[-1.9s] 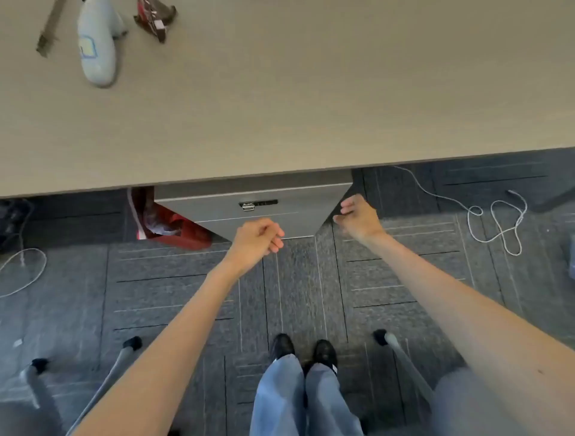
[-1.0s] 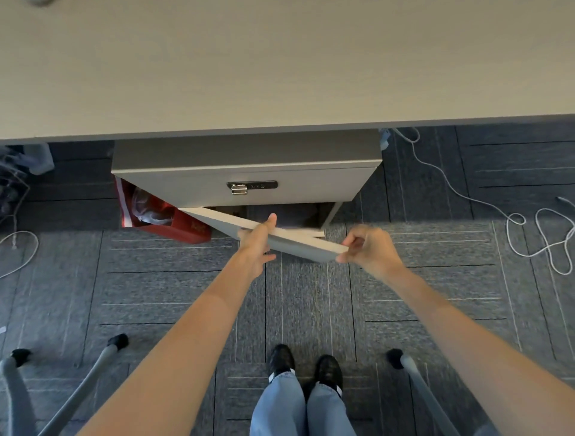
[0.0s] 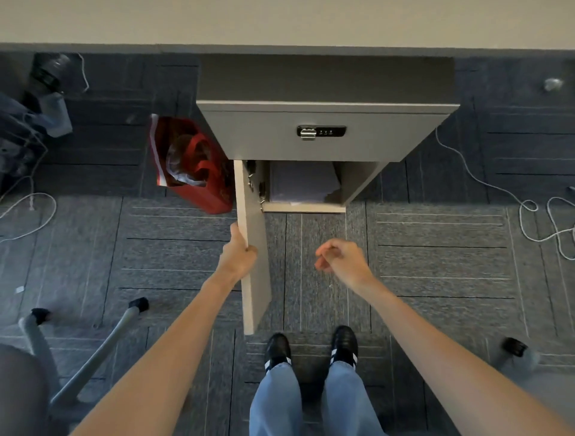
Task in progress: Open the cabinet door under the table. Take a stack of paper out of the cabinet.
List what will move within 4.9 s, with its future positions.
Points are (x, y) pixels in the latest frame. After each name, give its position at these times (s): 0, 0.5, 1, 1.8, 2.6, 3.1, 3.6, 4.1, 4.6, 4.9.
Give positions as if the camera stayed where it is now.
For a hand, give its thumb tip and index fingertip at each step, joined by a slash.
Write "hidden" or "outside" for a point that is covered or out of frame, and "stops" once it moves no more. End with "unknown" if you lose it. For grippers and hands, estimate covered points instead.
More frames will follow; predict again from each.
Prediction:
beige cabinet door: (253, 245) (233, 242) (234, 237) stops
stack of white paper: (302, 181) (302, 181) (302, 181) (301, 172) (301, 172) (305, 175) (307, 176) (306, 186) (323, 222) (345, 239)
left hand: (248, 248)/(242, 228) (223, 252)/(218, 227) (279, 217)/(289, 207) (284, 185)/(284, 177) (284, 181)/(263, 177) (285, 183)/(275, 171) (287, 187)/(285, 184) (283, 202)/(279, 191) (281, 238)/(280, 227) (283, 259)/(285, 243)
right hand: (326, 252)/(317, 256) (315, 247)/(306, 251) (336, 230)/(323, 230) (321, 180)/(323, 176) (321, 179)/(327, 174) (320, 177)/(319, 178) (328, 175)/(329, 173) (337, 194)/(335, 190) (372, 234)/(366, 221) (411, 257)/(399, 248)

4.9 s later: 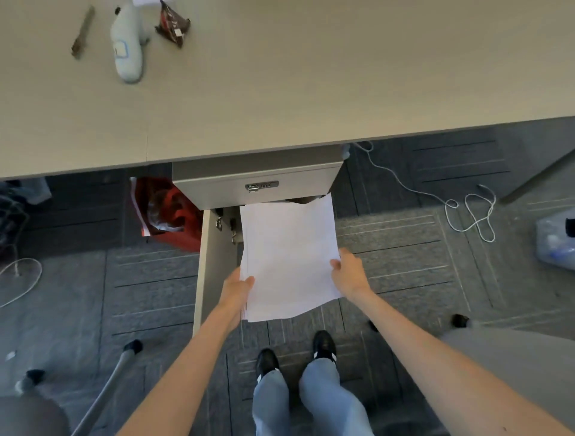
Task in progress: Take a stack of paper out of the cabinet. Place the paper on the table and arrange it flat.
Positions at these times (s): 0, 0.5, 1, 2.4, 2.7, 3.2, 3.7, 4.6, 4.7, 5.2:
stack of white paper: (289, 258) (302, 262) (313, 173) outside outside outside outside outside outside outside
left hand: (249, 279)/(251, 267) (242, 300)/(246, 279) (214, 227)/(226, 196) outside outside outside outside outside outside outside
right hand: (337, 263)/(332, 257) (373, 289)/(366, 282) (428, 219)/(404, 212) outside outside/(392, 4) outside outside outside outside outside

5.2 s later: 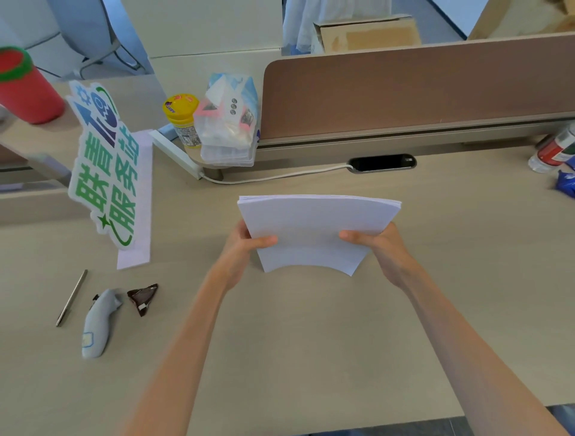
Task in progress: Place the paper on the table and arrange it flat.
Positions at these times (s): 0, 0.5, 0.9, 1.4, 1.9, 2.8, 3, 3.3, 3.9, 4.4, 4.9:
stack of white paper: (314, 232) (315, 231) (316, 228) (318, 227) (285, 252) (271, 257) stops
left hand: (277, 241)/(275, 218) (254, 187)/(275, 204) (288, 226)/(290, 189) (293, 218)/(290, 207) (259, 213)/(259, 203) (241, 219)/(239, 219) (237, 220)/(234, 223) (238, 221)/(224, 219) (227, 241)/(226, 234) (227, 290)/(226, 279) (226, 297)/(227, 284)
right hand: (340, 237)/(343, 218) (342, 233)/(341, 213) (351, 208)/(353, 206) (343, 224)/(344, 205) (304, 217)/(303, 206) (298, 217)/(303, 219) (298, 218)/(302, 220) (298, 219)/(306, 212) (299, 235)/(306, 223) (312, 281)/(316, 266) (312, 286)/(315, 272)

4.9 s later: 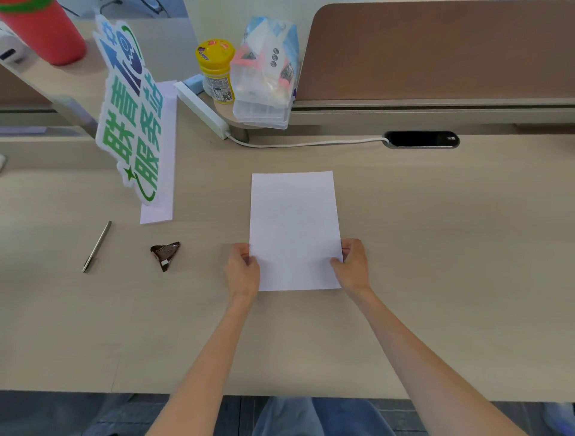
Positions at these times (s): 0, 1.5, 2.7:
left hand: (249, 262)/(250, 250) (288, 212)/(284, 191) (287, 252)/(286, 230)
right hand: (336, 261)/(340, 248) (298, 211)/(302, 190) (310, 251)/(312, 227)

